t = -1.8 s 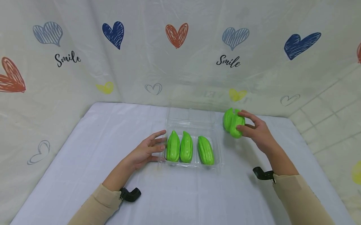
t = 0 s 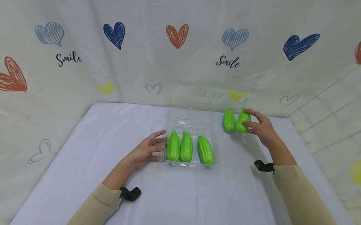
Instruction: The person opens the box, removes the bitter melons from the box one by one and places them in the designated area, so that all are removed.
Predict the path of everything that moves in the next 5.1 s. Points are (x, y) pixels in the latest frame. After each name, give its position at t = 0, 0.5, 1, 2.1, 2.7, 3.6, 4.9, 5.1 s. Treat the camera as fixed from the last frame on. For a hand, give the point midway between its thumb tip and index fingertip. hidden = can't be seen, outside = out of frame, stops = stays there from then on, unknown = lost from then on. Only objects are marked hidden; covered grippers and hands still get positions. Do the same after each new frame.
right hand: (249, 116) (249, 115) (250, 116) (247, 117) (247, 117) (253, 107) (222, 122) (219, 126)

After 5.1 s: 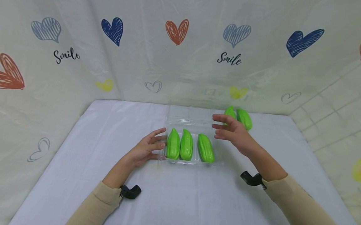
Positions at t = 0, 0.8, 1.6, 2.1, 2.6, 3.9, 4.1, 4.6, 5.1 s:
green bitter melon: (206, 148) (206, 148) (203, 147) (201, 147) (200, 147) (199, 142) (200, 140) (204, 139) (207, 136)
right hand: (219, 124) (211, 133) (203, 137) (201, 141) (200, 144) (202, 138) (204, 136) (209, 135) (213, 133)

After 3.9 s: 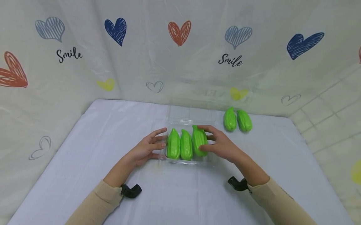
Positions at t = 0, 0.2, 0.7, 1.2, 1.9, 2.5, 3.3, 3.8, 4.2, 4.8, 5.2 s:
green bitter melon: (200, 142) (201, 140) (204, 139) (208, 137) (215, 133) (222, 131) (230, 128) (235, 127) (239, 127) (244, 126) (246, 126)
right hand: (203, 138) (205, 136) (210, 135) (214, 133) (220, 129) (228, 127) (236, 125) (240, 124) (245, 123) (250, 122) (253, 122)

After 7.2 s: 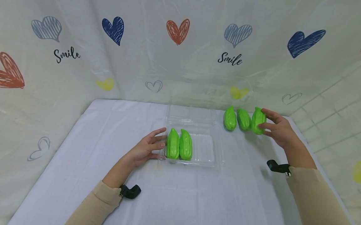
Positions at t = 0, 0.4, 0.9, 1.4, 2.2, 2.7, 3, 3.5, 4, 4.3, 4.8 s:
right hand: (264, 117) (265, 116) (266, 117) (266, 118) (265, 119) (266, 116) (260, 113) (241, 115) (221, 123) (212, 127) (198, 136)

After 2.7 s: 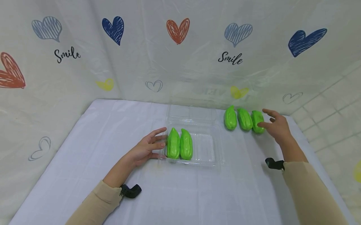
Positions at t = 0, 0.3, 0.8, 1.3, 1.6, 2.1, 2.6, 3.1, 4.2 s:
right hand: (266, 116) (260, 112) (241, 115) (222, 123) (213, 127) (198, 136) (189, 142) (187, 144) (188, 145)

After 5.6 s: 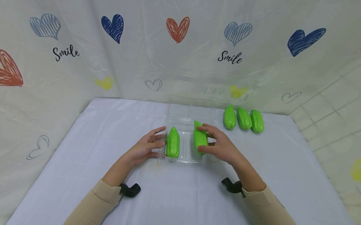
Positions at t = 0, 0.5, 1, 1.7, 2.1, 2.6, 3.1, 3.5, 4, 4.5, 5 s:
green bitter melon: (200, 139) (206, 137) (213, 136) (221, 136) (226, 136) (231, 137) (236, 138) (240, 139) (242, 139) stops
right hand: (202, 139) (208, 138) (215, 137) (223, 135) (228, 135) (233, 135) (239, 135) (243, 136) (245, 138) stops

